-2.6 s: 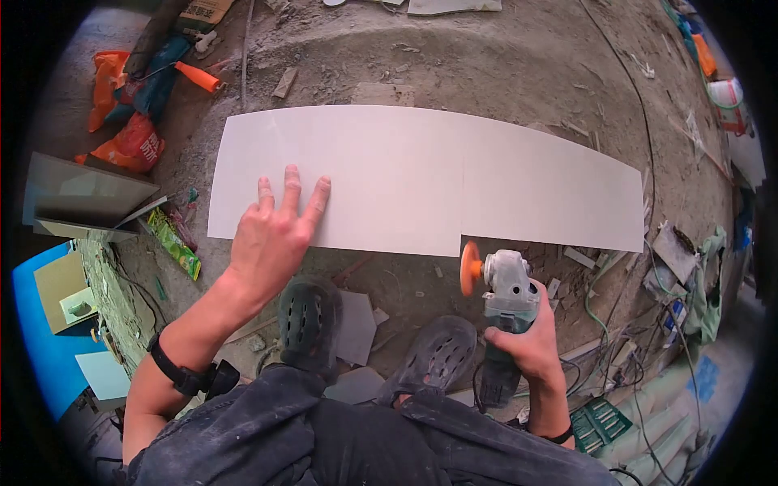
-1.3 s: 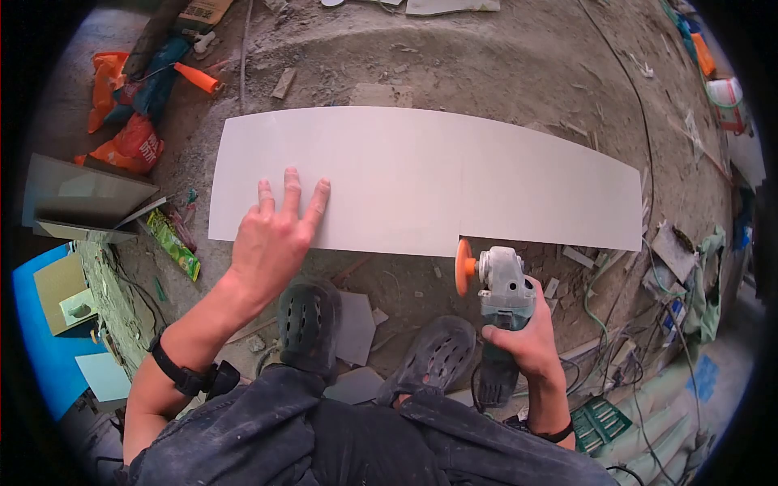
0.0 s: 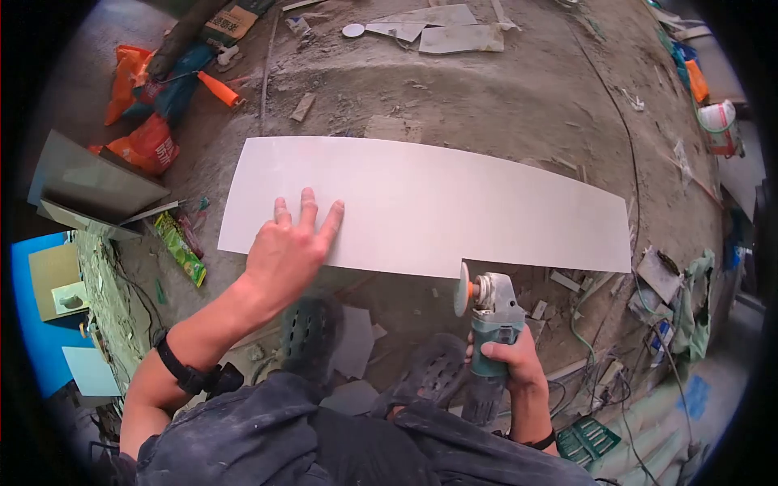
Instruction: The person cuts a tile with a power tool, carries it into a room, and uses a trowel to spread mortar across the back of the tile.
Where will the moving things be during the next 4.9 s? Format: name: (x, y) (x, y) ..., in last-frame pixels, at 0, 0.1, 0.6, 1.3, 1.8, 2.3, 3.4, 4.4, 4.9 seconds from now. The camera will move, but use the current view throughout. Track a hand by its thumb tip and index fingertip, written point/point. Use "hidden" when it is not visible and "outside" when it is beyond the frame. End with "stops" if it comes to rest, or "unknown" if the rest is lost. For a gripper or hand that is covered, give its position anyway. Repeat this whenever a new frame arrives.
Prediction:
angle grinder with orange disc: (495, 334) (498, 338) (531, 338) (516, 321) stops
right hand: (486, 349)/(484, 321) (489, 354)/(488, 322) (506, 350)/(560, 304) (496, 331)/(548, 286) (495, 330)/(549, 285) (490, 331)/(547, 285) (493, 329)/(547, 282) stops

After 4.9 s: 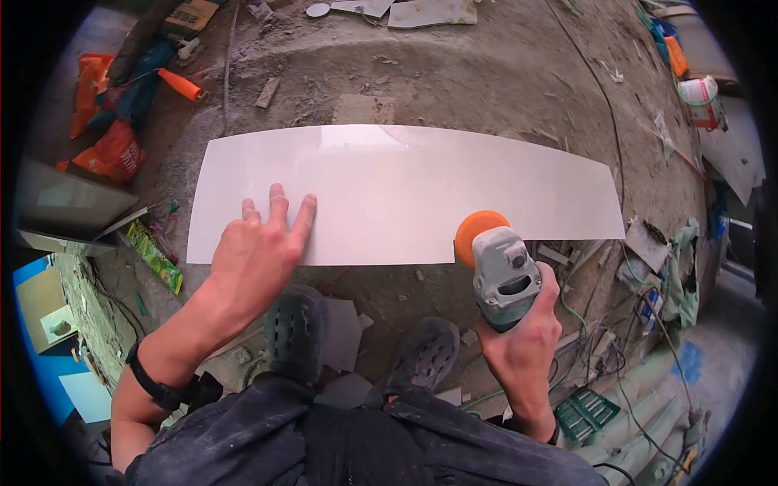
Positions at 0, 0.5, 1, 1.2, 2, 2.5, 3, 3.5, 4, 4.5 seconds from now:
long white notched tile: (411, 194) (412, 195) (411, 194) (411, 193) (433, 194) (437, 190) (440, 186) (440, 185) (451, 181) (441, 182)
angle grinder with orange disc: (507, 300) (514, 305) (515, 305) (519, 310) (506, 310) (558, 315) (517, 312) (522, 308) (519, 305) (528, 305)
left hand: (278, 236)/(302, 195) (277, 237)/(304, 195) (277, 235)/(302, 194) (272, 240)/(303, 193) (272, 246)/(309, 193) (264, 248)/(309, 190) (254, 248)/(303, 185) stops
right hand: (491, 312)/(540, 262) (497, 317)/(545, 267) (494, 316)/(545, 267) (496, 321)/(548, 275) (487, 327)/(544, 283) (534, 317)/(589, 289) (495, 317)/(560, 280) (497, 312)/(562, 280) (496, 317)/(567, 279) (509, 311)/(573, 278)

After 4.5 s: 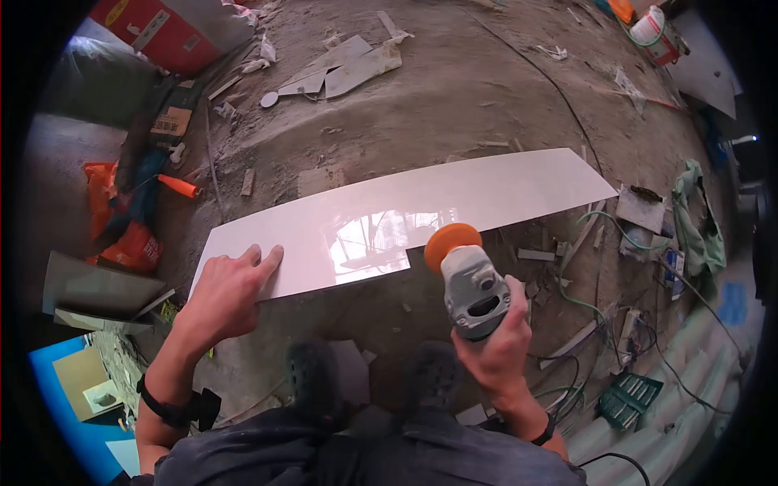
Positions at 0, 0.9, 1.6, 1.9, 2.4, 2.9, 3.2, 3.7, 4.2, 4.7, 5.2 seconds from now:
long white notched tile: (378, 226) (390, 222) (426, 202) (431, 200) (436, 197) (437, 196) (440, 197) (436, 210) (431, 218) stops
angle grinder with orange disc: (478, 311) (526, 292) (533, 279) (614, 250) (579, 262) (632, 244) (623, 243) (637, 271) (611, 281) (608, 279) (607, 265)
left hand: (247, 303)/(272, 253) (250, 300)/(275, 251) (250, 305)/(278, 250) (249, 305)/(276, 249) (247, 302)/(277, 247) (247, 303)/(276, 248) (250, 306)/(279, 250) (269, 317)/(296, 260) (278, 308)/(301, 259) stops
right hand: (466, 321)/(513, 276) (503, 305)/(553, 264) (519, 300)/(570, 256) (597, 257)/(635, 233) (564, 282)/(608, 244) (619, 249)/(651, 229) (611, 254)/(645, 228) (624, 273)/(649, 260) (598, 283)/(622, 274) (594, 282)/(617, 272) (593, 276)/(625, 256)

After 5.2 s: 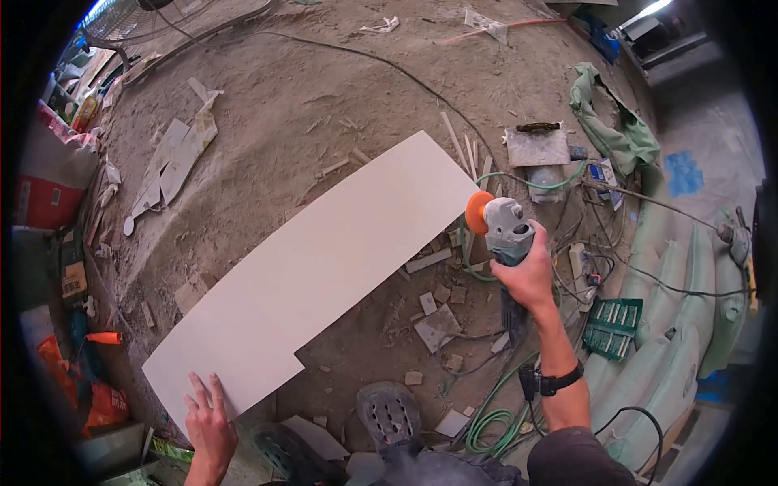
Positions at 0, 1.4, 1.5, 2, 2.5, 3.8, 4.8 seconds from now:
long white notched tile: (300, 279) (273, 304) (273, 302) (277, 299) (263, 312) (260, 316) (278, 297)
angle grinder with orange disc: (509, 242) (409, 332) (386, 352) (473, 277) (378, 359) (355, 378) (462, 283)
right hand: (497, 261)/(529, 220) (406, 353)/(427, 299) (392, 373)/(405, 320) (460, 298)/(491, 252) (384, 378)/(394, 328) (370, 393)/(370, 348) (449, 303)/(482, 256)

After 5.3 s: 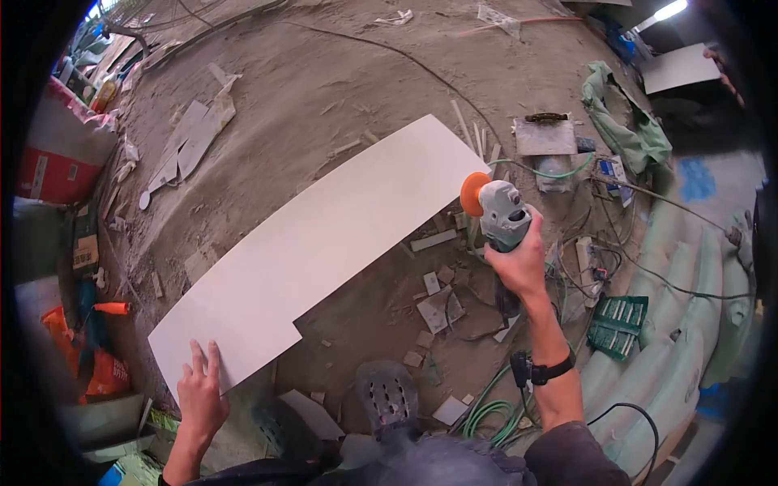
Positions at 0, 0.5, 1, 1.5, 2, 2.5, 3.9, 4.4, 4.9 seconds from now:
long white notched tile: (297, 258) (299, 255) (289, 254) (269, 263) (239, 287) (251, 269) (399, 289) stops
angle grinder with orange disc: (507, 225) (528, 209) (529, 220) (488, 230) (401, 280) (344, 316) (579, 317) (572, 331) (572, 351)
left hand: (214, 393)/(208, 343) (213, 395)/(208, 345) (197, 402)/(195, 345) (183, 399)/(186, 345) (173, 399)/(178, 344) (169, 396)/(177, 345) (487, 393)/(461, 338) (524, 410)/(519, 366) (188, 285)/(187, 243)
right hand: (491, 243)/(525, 204) (516, 224)/(545, 193) (511, 237)/(547, 200) (472, 250)/(511, 199) (397, 302)/(418, 239) (356, 337)/(370, 274) (603, 311)/(569, 282) (551, 345)/(551, 353) (562, 359)/(568, 357)

